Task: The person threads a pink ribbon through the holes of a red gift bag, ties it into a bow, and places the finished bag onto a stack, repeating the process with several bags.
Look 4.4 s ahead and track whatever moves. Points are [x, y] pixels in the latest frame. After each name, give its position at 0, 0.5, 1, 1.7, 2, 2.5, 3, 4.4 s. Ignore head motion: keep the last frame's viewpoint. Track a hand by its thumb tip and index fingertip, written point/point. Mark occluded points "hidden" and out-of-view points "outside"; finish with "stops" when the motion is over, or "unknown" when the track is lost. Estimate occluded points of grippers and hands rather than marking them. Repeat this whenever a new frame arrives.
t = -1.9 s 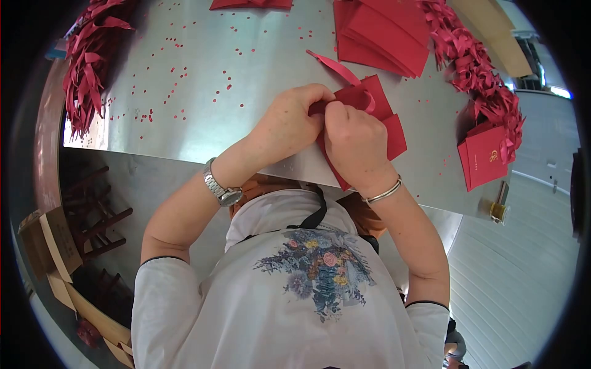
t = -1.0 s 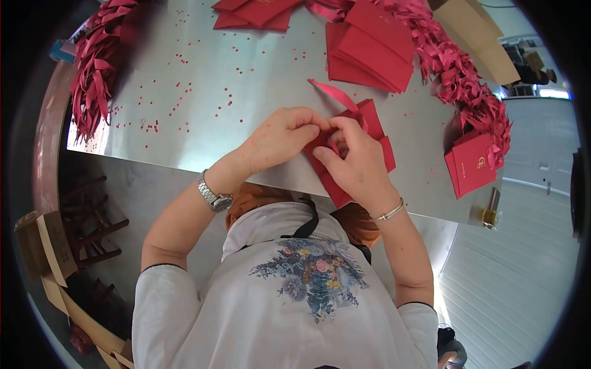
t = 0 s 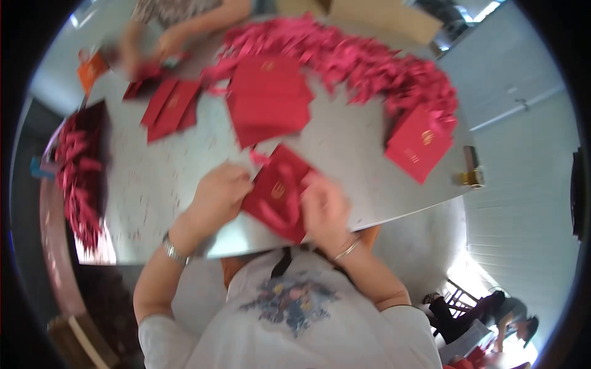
pink satin ribbon: [288, 198] [274, 183] [225, 181] [269, 184] [271, 185] [261, 178] stops
left hand: [239, 194]/[244, 192] [197, 172]/[198, 170] [280, 186]/[273, 173] [251, 163]/[253, 160] [249, 159]/[249, 157] [230, 146]/[231, 147] [243, 216]/[242, 208] [244, 190]/[242, 174]
right hand: [302, 193]/[306, 182] [296, 192]/[296, 177] [297, 195]/[292, 183] [298, 198]/[293, 185] [298, 197]/[292, 184] [297, 197]/[291, 185] [311, 187]/[308, 174] [304, 195]/[317, 176]

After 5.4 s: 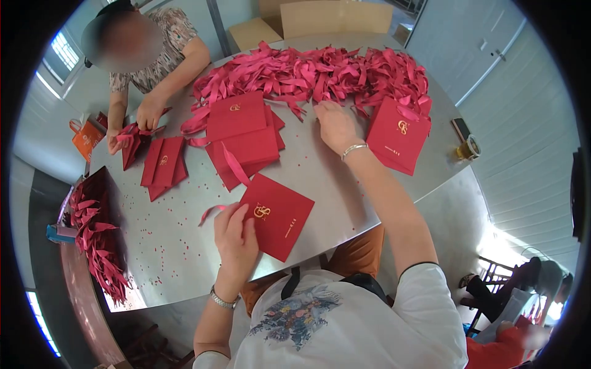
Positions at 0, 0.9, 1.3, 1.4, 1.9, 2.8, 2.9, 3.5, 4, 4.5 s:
red gift bag with gold logo: [275, 216] [271, 231] [269, 236] [269, 237] [270, 239] [271, 243] [269, 243] [275, 239] [277, 239] [279, 236]
pink satin ribbon: [235, 168] [239, 182] stops
pink satin ribbon: hidden [294, 168] [295, 171] [295, 171] [293, 177] [291, 179] [292, 176] [246, 205] [246, 203] [276, 185]
pink satin ribbon: hidden [300, 123] [297, 129] [297, 130] [298, 136] stops
left hand: [247, 220]/[244, 206] [257, 208]/[253, 200] [255, 212]/[256, 207] [255, 213]/[255, 207] [253, 213]/[254, 206] [250, 217]/[254, 214] [247, 217]/[249, 216] [208, 225]/[207, 215] [250, 255]/[241, 250] [249, 249]/[243, 242]
right hand: [322, 115]/[317, 108] [269, 205]/[269, 200] [263, 209]/[265, 207] [264, 209]/[266, 207] [262, 213]/[265, 212] [261, 222]/[257, 211] [266, 229]/[256, 212] [276, 242]/[276, 231] [234, 186]/[236, 185] [296, 154]/[296, 146]

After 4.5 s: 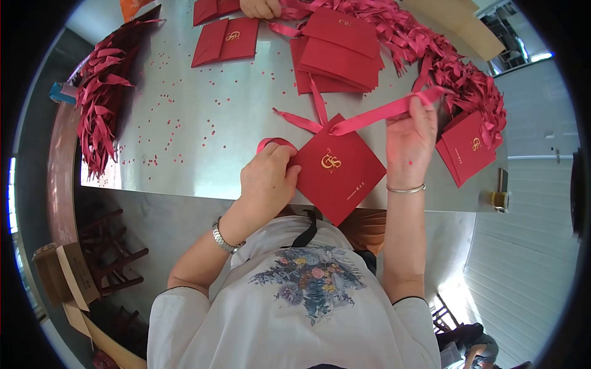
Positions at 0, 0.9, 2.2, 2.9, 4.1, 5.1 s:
red gift bag with gold logo: [337, 170] [337, 157] [334, 156] [348, 160] [398, 187] [389, 185]
pink satin ribbon: [319, 103] [319, 103] [319, 103] [361, 97] [439, 148] [417, 142]
pink satin ribbon: [374, 115] [357, 141] [356, 130] [379, 138] [425, 174] [413, 167]
left hand: [294, 167]/[291, 156] [296, 150]/[296, 141] [301, 160]/[307, 149] [318, 142]/[324, 142] [378, 172]/[385, 163] [372, 165]/[370, 163]
right hand: [415, 101]/[419, 94] [311, 191]/[302, 180] [314, 155]/[318, 152] [341, 160]/[345, 156] [391, 174]/[394, 174] [385, 167]/[388, 166]

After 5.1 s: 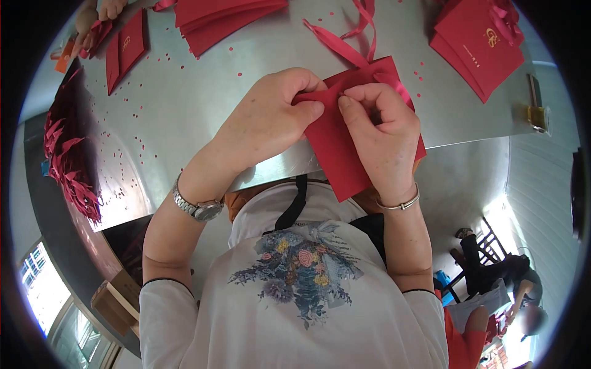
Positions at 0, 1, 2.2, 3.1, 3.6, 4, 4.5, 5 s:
red gift bag with gold logo: [360, 126] [357, 126] [351, 113] [323, 95] [322, 95] [320, 95] [320, 96] [335, 99]
pink satin ribbon: [371, 42] [376, 40] [332, 35] [253, 62] [253, 62] [253, 62] [253, 62] [263, 53]
pink satin ribbon: [393, 87] [396, 88] [383, 99] [293, 79] [297, 81] [289, 78] stops
left hand: [317, 104]/[322, 99] [316, 102]/[325, 91] [289, 118]/[302, 113] [184, 71]/[192, 60] [243, 43]/[245, 40] [195, 68]/[200, 50] [213, 69]/[213, 69] [277, 128]/[257, 118]
right hand: [344, 100]/[348, 96] [337, 105]/[343, 100] [299, 134]/[317, 125] [322, 156]/[366, 90] [322, 156]/[349, 101] [322, 155]/[347, 102] [323, 154]/[346, 105] [323, 162]/[358, 111]

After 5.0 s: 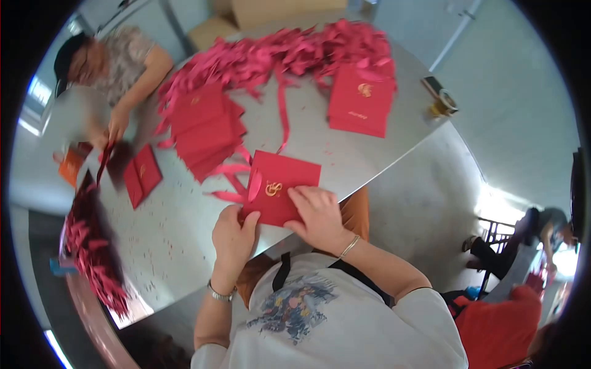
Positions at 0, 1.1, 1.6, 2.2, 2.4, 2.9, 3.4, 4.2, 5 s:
red gift bag with gold logo: [282, 189] [364, 104] [359, 120] stops
pink satin ribbon: [254, 186] [369, 80] [364, 96] stops
left hand: [256, 214]/[244, 213] [300, 216]/[302, 209] [300, 219]/[303, 213] [289, 243]/[291, 237] [292, 244]/[293, 240] [292, 247]/[294, 243] [295, 251]/[299, 248] stops
right hand: [287, 226]/[293, 190] [354, 132]/[393, 111] [380, 155]/[412, 147] [348, 218]/[352, 214] [340, 210]/[343, 206] [339, 222]/[339, 215] [340, 205]/[342, 207] [336, 209]/[338, 207] [337, 212]/[339, 209]

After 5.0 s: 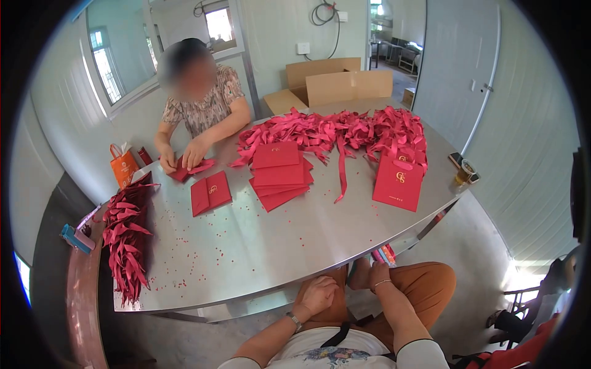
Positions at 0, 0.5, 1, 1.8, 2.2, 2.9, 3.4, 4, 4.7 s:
pink satin ribbon: [342, 173] [342, 173] [342, 173] [342, 173] [342, 173] [342, 173] [342, 173] [330, 173] [333, 193]
red gift bag with gold logo: [276, 154] [276, 154] [276, 154] [276, 154] [276, 154] [276, 154] [276, 154] [280, 204] [301, 222]
left hand: [333, 291]/[336, 289] [332, 291]/[336, 288] [333, 291]/[336, 288] [332, 290]/[335, 288] [333, 290]/[336, 288] [334, 306]/[343, 301] [262, 152]/[251, 156] [266, 212]/[257, 208] [300, 206]/[300, 193]
right hand: [372, 273]/[373, 271] [371, 270]/[372, 271] [370, 275]/[373, 273] [372, 274]/[372, 274] [370, 277]/[371, 274] [357, 301]/[355, 295] [353, 210]/[345, 199] [326, 203]/[326, 201] [316, 230]/[318, 227]

